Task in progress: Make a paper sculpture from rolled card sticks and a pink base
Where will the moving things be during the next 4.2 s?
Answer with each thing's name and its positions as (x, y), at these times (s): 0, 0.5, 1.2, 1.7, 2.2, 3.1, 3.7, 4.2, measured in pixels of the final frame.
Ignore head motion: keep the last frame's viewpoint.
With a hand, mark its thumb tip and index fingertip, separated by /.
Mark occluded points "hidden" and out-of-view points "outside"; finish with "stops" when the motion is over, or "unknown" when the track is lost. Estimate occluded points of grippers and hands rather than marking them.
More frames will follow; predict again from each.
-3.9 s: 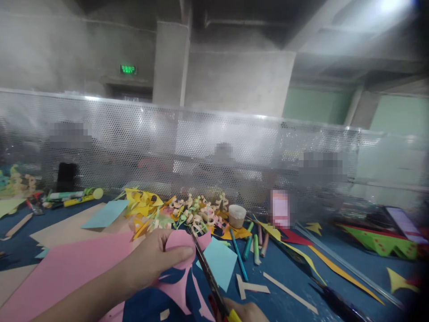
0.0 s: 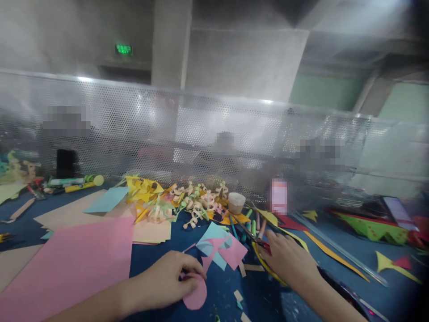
pink card circle: (194, 292) (185, 265) (180, 251) (198, 303) (191, 284) (187, 280) stops
pink card offcut with holes: (221, 250) (216, 239) (212, 255) (216, 252) (222, 203) (260, 210) (258, 217) (255, 225)
left hand: (193, 282)/(207, 285) (185, 260)/(198, 259) (179, 244)/(185, 240) (195, 286)/(204, 285) (187, 275)/(203, 278) (184, 270)/(198, 277) stops
right hand: (259, 243)/(262, 241) (234, 246)/(225, 241) (211, 288)/(199, 275) (215, 267)/(204, 262) (239, 185)/(230, 180) (268, 205)/(266, 201) (242, 208)/(238, 209) (239, 218)/(239, 214)

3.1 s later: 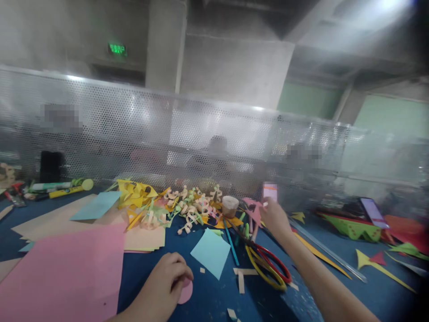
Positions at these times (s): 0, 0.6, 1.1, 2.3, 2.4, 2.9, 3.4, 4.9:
pink card offcut with holes: (254, 214) (252, 221) (250, 230) stops
light blue paper square: (211, 252) (211, 252) (211, 252) (202, 242) (193, 247) (185, 245) (183, 249) (178, 253)
left hand: (179, 279)/(194, 286) (182, 280)/(195, 285) (183, 280)/(195, 288) (185, 255)/(191, 263) (179, 245)/(190, 257) (185, 249)/(187, 245) (194, 262)/(193, 266) (194, 270)/(192, 268)
right hand: (261, 208)/(259, 204) (237, 212)/(233, 213) (234, 222)/(234, 217) (209, 252)/(203, 247) (203, 264)/(195, 257) (203, 250)/(202, 260) (199, 258)/(206, 259) (200, 261)/(204, 268)

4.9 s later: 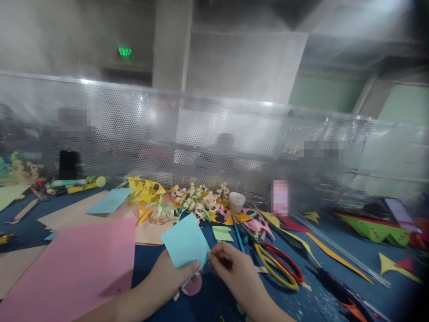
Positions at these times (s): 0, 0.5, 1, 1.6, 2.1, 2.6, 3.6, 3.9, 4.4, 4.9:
left hand: (202, 263)/(200, 261) (201, 262)/(203, 264) (203, 263)/(204, 265) (200, 259)/(201, 262) (199, 261)/(200, 269) (198, 255)/(199, 263) stops

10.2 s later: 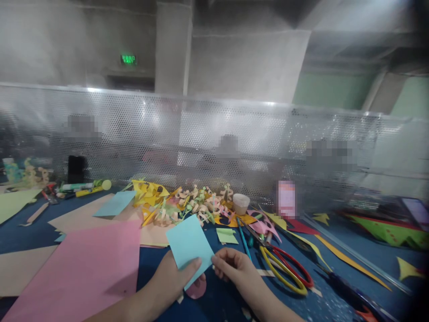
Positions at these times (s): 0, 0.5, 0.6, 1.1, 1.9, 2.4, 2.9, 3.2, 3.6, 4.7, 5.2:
left hand: (203, 258)/(203, 268) (203, 255)/(203, 267) (203, 256)/(204, 269) (203, 255)/(203, 265) (203, 255)/(203, 265) (205, 259)/(205, 275) (203, 254)/(203, 266) (205, 257)/(205, 274) (203, 256)/(205, 265) (198, 249)/(201, 267) (200, 252)/(203, 272)
right hand: (211, 256)/(215, 267) (211, 254)/(214, 265) (211, 256)/(215, 266) (215, 251)/(217, 265) (212, 256)/(212, 265) (210, 261)/(218, 268) (212, 255)/(212, 268) (211, 257)/(217, 268) (219, 245)/(214, 263) (212, 256)/(210, 265) (210, 261)/(216, 268)

